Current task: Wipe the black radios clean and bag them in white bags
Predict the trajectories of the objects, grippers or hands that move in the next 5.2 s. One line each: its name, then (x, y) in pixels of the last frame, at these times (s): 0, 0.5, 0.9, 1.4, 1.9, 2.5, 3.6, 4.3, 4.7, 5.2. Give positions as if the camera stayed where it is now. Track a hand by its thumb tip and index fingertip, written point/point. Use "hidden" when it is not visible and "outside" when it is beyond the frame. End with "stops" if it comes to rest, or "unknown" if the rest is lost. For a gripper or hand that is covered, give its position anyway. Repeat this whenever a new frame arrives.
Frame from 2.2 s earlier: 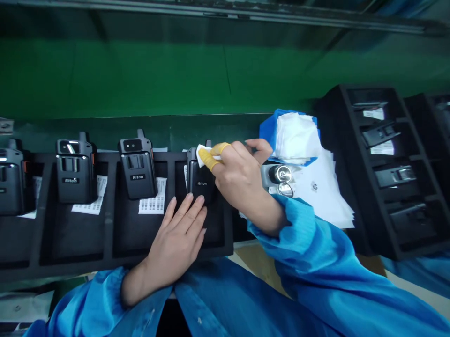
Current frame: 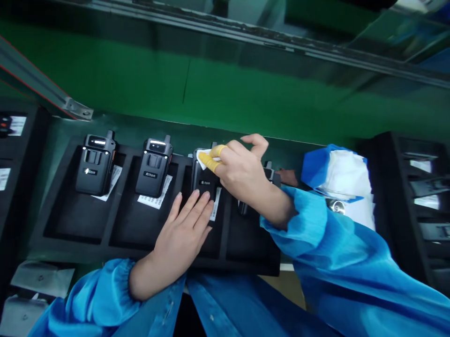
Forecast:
small white wipe: (202, 157) (199, 154) (226, 152) (236, 163) (201, 186) (202, 150) (184, 142) (164, 151) (192, 141) (171, 174)
left hand: (207, 221)/(213, 202) (208, 221)/(214, 204) (208, 221)/(214, 204) (208, 221)/(214, 204) (207, 222)/(213, 206) (205, 220)/(210, 208) (153, 209)/(156, 192) (153, 211)/(157, 193) (153, 210)/(156, 192) (153, 211)/(156, 197)
right hand: (217, 159)/(214, 168) (213, 154)/(210, 164) (239, 160)/(229, 165) (252, 173)/(244, 176) (214, 183)/(211, 191) (218, 155)/(210, 160) (189, 142)/(187, 153) (174, 145)/(175, 156) (200, 140)/(198, 148) (179, 172)/(183, 182)

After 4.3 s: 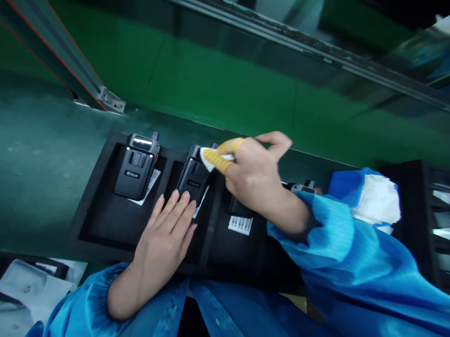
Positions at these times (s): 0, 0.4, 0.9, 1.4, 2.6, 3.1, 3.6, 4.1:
small white wipe: (207, 158) (237, 150) (211, 184) (145, 136) (150, 135) (178, 144) (121, 179) (136, 183)
left hand: (190, 221)/(196, 202) (191, 221)/(196, 202) (192, 222)/(195, 207) (139, 211)/(138, 193) stops
right hand: (223, 154)/(215, 163) (251, 152)/(240, 158) (226, 184)/(223, 193) (157, 133)/(155, 137) (160, 131)/(163, 142) (190, 142)/(188, 153) (135, 179)/(148, 189) (153, 181)/(157, 188)

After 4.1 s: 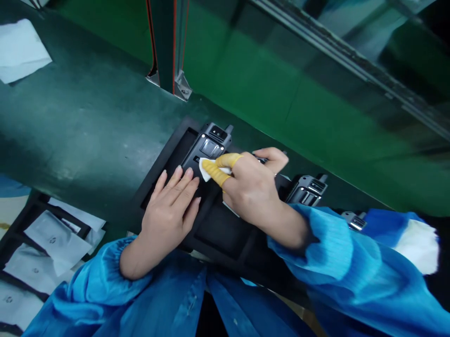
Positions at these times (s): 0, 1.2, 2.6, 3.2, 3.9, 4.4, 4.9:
black radio: (352, 227) (352, 227) (352, 227) (338, 230) (342, 223) (354, 236) (354, 236)
black radio: (256, 177) (256, 177) (256, 177) (256, 177) (256, 177) (259, 178) (281, 167)
black radio: (207, 153) (207, 153) (207, 153) (202, 149) (191, 129) (202, 138) (202, 138)
small white wipe: (205, 168) (261, 156) (390, 305) (351, 283) stops
left hand: (195, 197)/(201, 179) (192, 198)/(201, 181) (200, 194)/(195, 152) (210, 176)/(184, 134) (170, 142)/(189, 147) (245, 203)/(249, 160) (264, 169)/(266, 171)
right hand: (225, 171)/(217, 179) (282, 162)/(260, 162) (387, 315)/(372, 297) (307, 241)/(354, 234) (354, 256)/(337, 234) (281, 225)/(326, 201) (321, 212)/(302, 201)

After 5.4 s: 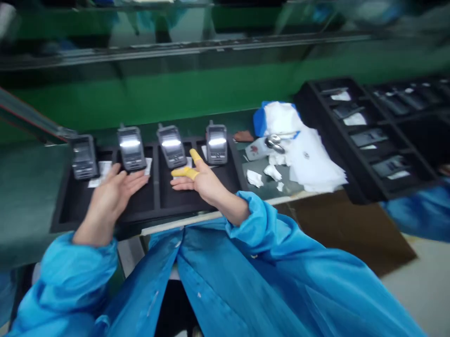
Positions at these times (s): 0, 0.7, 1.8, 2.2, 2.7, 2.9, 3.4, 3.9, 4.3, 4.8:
small white wipe: (273, 172) (235, 136) (217, 144) (218, 142) (195, 141) (164, 132) (174, 133) (167, 138) (181, 177) (131, 136)
left hand: (126, 174)/(119, 163) (219, 189)/(219, 179) (224, 190)/(219, 173) (223, 188)/(218, 172) (202, 187)/(194, 174) (198, 188)/(186, 172) (197, 189)/(187, 172) (194, 189)/(188, 175) (182, 188)/(185, 181) (150, 187)/(146, 174)
right hand: (183, 169)/(189, 152) (247, 142)/(236, 139) (224, 148)/(215, 152) (230, 144)/(219, 149) (206, 142)/(194, 146) (175, 130)/(171, 139) (181, 135)/(174, 141) (176, 138)/(171, 146) (181, 170)/(181, 175) (137, 133)/(132, 139)

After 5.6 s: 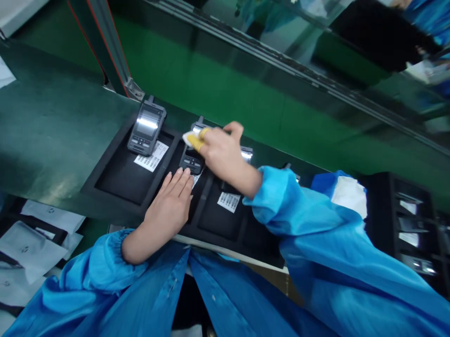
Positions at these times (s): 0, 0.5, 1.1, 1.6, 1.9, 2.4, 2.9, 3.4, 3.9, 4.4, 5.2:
black radio: (281, 190) (281, 190) (281, 190) (281, 190) (281, 190) (281, 190) (281, 190) (281, 190) (281, 190) (281, 190) (269, 181)
small white wipe: (188, 139) (192, 176) (159, 130) (146, 140) (164, 113) (147, 164) (283, 187) (304, 238) stops
white bag with recycling logo: (368, 245) (368, 245) (368, 245) (368, 245) (368, 245) (368, 245) (368, 245) (368, 245) (375, 262) outside (269, 267)
left hand: (189, 194)/(195, 177) (179, 192)/(190, 177) (143, 177)/(153, 160) (145, 179)/(153, 161) (145, 178)/(154, 160) (125, 174)/(116, 145) (131, 174)/(127, 148) (143, 172)/(134, 138) unknown
right hand: (199, 147)/(196, 152) (199, 180)/(194, 185) (158, 134)/(158, 143) (150, 139)/(153, 146) (166, 114)/(164, 125) (149, 169)/(150, 174) (294, 202)/(277, 196) (286, 247)/(275, 239) (375, 252)/(374, 248) outside/(440, 269) (286, 158)/(283, 164)

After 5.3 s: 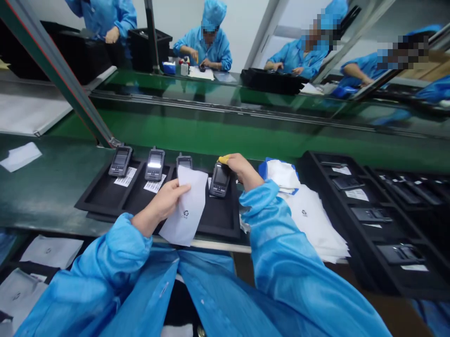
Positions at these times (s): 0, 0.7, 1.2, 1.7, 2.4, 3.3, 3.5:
black radio: (220, 179) (225, 149) (222, 152) (215, 167) (228, 182) (222, 195) (222, 195)
white bag with recycling logo: (186, 207) (195, 209) (189, 208) (194, 209) (240, 180) (223, 189) (223, 189)
white bag with recycling logo: (311, 218) (311, 218) (311, 218) (311, 218) hidden (308, 214) (316, 190)
left hand: (198, 185)/(194, 187) (207, 197)/(199, 190) (200, 195)/(192, 192) (198, 186)/(195, 185) (241, 154)/(237, 160) (229, 150)/(219, 144) (250, 168)/(238, 167)
right hand: (217, 159)/(217, 164) (261, 119)/(249, 122) (251, 123)/(245, 126) (227, 138)/(223, 146) (274, 150)/(270, 147) (324, 205)/(321, 203) (329, 184)/(329, 185)

